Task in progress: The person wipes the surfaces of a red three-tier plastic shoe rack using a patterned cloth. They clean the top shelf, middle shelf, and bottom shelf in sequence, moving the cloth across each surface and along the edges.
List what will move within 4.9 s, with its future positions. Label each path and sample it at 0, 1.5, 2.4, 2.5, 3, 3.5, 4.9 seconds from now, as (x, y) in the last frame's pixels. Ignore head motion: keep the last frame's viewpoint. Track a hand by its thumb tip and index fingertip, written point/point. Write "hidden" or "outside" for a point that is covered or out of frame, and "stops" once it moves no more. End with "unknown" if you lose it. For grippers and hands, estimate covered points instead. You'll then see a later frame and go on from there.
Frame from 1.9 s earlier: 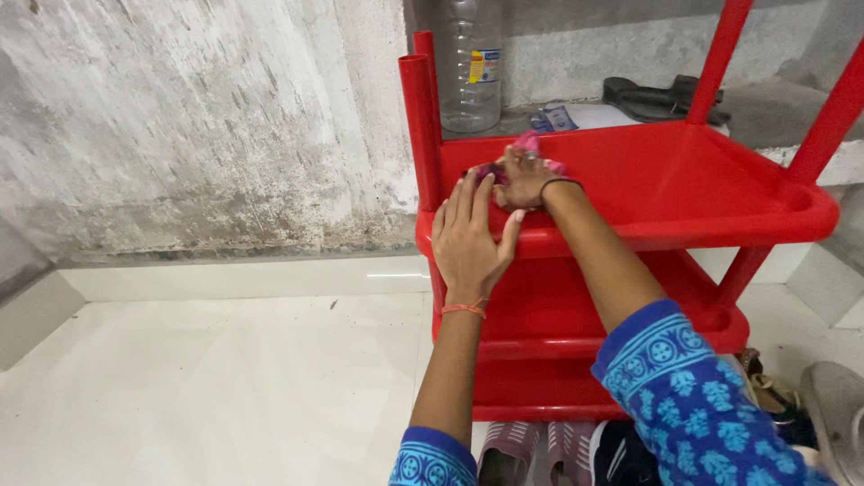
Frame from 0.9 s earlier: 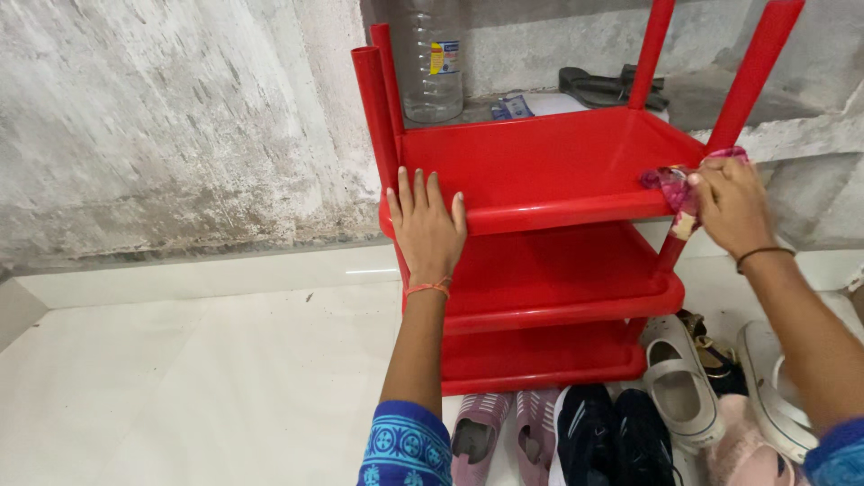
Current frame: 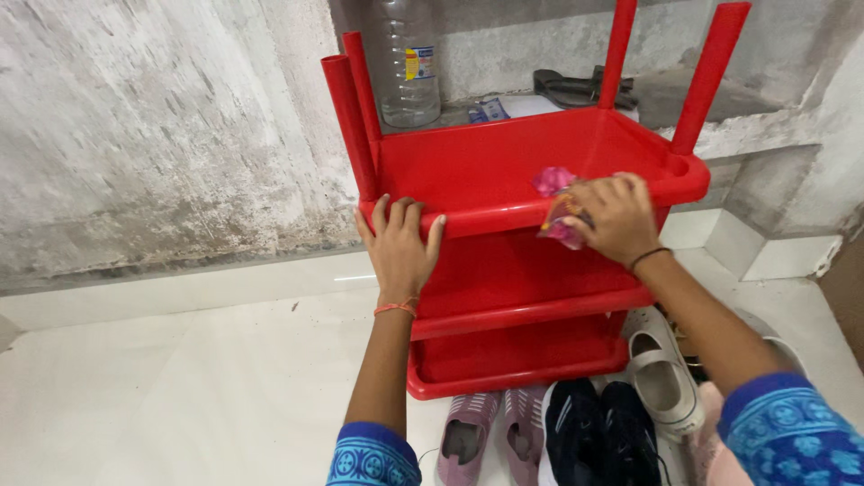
pink patterned cloth: (563, 205) (626, 189) (582, 189) (623, 177) (539, 165) (436, 179) (424, 171)
left hand: (441, 217)/(420, 207) (443, 217)/(413, 202) (432, 214)/(410, 207) (431, 213)/(410, 204) (416, 208)/(414, 212) (410, 211)/(404, 195) (454, 185)/(421, 170)
right hand: (565, 222)/(573, 190) (622, 196)/(630, 175) (597, 197)/(598, 187) (641, 194)/(646, 195) (532, 173)/(529, 162) (450, 210)/(430, 193) (538, 170)/(546, 167)

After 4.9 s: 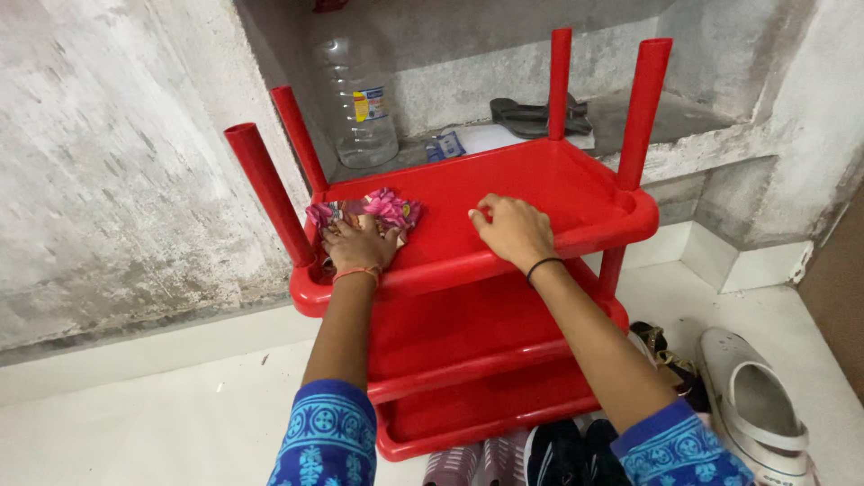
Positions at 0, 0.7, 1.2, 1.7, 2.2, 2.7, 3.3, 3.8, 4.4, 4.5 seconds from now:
pink patterned cloth: (367, 216) (551, 171) (470, 187) (384, 236) (392, 235) (523, 189) (519, 207) (344, 263) (643, 201) (652, 236)
left hand: (399, 229)/(366, 215) (512, 182)/(486, 162) (508, 218)/(490, 192) (403, 248)/(386, 250) (367, 255)/(364, 235) (370, 281)/(354, 267) (366, 283)/(356, 269) (269, 257)/(270, 222) (337, 268)/(336, 253) (341, 268)/(336, 254)
right hand: (472, 215)/(483, 209) (515, 171)/(529, 148) (526, 173)/(530, 159) (490, 196)/(491, 195) (371, 257)/(379, 259) (521, 212)/(513, 196) (514, 210)/(544, 201) (316, 292)/(303, 262) (607, 255)/(621, 215) (620, 252)/(633, 239)

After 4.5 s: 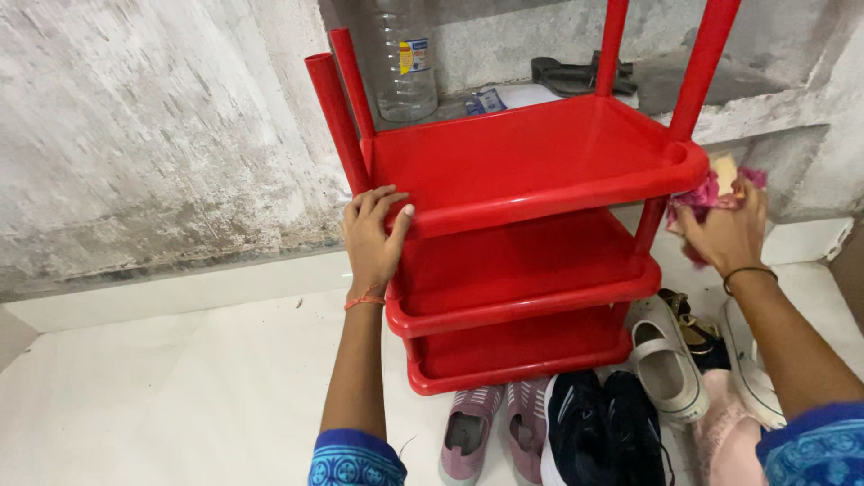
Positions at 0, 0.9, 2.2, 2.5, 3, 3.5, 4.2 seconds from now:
pink patterned cloth: (713, 196) (705, 214) (478, 220) (652, 175) (414, 211) (594, 160) (562, 175)
left hand: (410, 210)/(403, 197) (419, 217)/(411, 206) (402, 211)/(391, 204) (406, 208)/(396, 207) (391, 184)/(375, 172) (445, 198)/(411, 189) (445, 218)/(416, 192)
right hand: (677, 212)/(691, 200) (753, 189)/(704, 188) (500, 214)/(516, 194) (633, 163)/(657, 164) (393, 208)/(404, 216) (594, 168)/(602, 147) (575, 190)/(590, 189)

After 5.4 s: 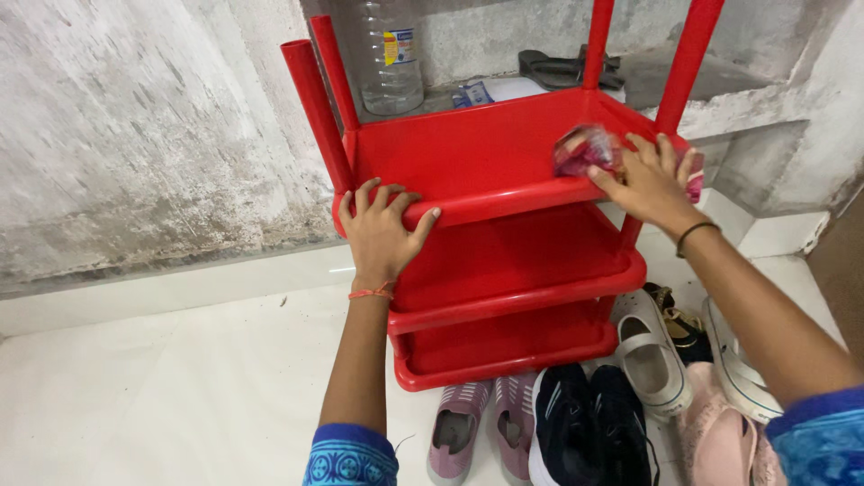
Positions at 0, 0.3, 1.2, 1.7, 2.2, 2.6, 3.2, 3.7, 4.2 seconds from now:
pink patterned cloth: (605, 157) (481, 191) (616, 150) (415, 167) (516, 174) (660, 142) (527, 194) (435, 186) (659, 162)
left hand: (437, 211)/(413, 201) (432, 204)/(402, 173) (397, 202)/(396, 203) (399, 201)/(372, 173) (392, 201)/(375, 180) (395, 203)/(395, 199) (400, 201)/(395, 190) (403, 195)/(385, 182) (430, 219)/(395, 197)
right hand: (595, 173)/(610, 145) (462, 209)/(480, 193) (608, 165)/(626, 161) (431, 177)/(423, 173) (502, 199)/(504, 188) (634, 170)/(646, 172) (529, 194)/(542, 165) (404, 234)/(398, 201) (600, 204)/(652, 152)

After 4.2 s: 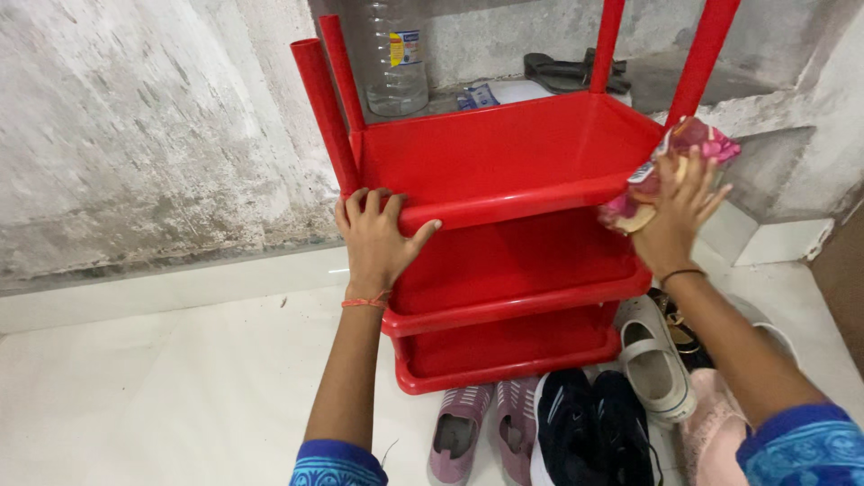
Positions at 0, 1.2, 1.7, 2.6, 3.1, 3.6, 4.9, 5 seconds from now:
pink patterned cloth: (670, 169) (777, 25) (676, 79) (679, 51) (658, 142) (467, 182) (344, 121) (353, 143)
left hand: (437, 224)/(402, 201) (442, 224)/(408, 204) (444, 224)/(411, 205) (438, 225)/(405, 207) (437, 221)/(401, 201) (459, 208)/(460, 194) (348, 159)/(354, 121) (356, 174)/(363, 153)
right hand: (609, 210)/(663, 158) (767, 54)/outside (659, 97)/(704, 70) (680, 85)/(732, 42) (630, 167)/(636, 159) (504, 162)/(491, 156) (503, 170)/(498, 171) (504, 168)/(499, 169)

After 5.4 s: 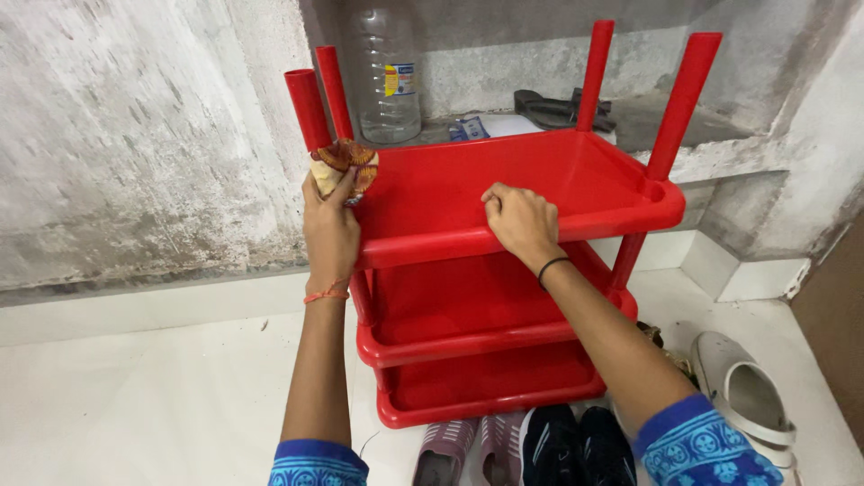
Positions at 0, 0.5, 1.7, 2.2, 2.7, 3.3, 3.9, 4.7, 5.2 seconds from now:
pink patterned cloth: (344, 169) (365, 223) (646, 205) (453, 249) (514, 245) (541, 224) (407, 253) (636, 194) (373, 221)
left hand: (339, 206)/(353, 166) (395, 244)/(388, 242) (385, 231)/(379, 232) (383, 232)/(376, 233) (380, 229)/(373, 234) (388, 236)/(381, 226) (365, 232)/(367, 201) (394, 247)/(380, 223) (326, 205)/(306, 173)
right hand: (493, 197)/(488, 198) (491, 196)/(487, 195) (619, 222)/(628, 204) (497, 232)/(495, 213) (505, 224)/(517, 209) (551, 191)/(566, 199) (411, 221)/(425, 220) (630, 223)/(638, 206) (346, 269)/(341, 227)

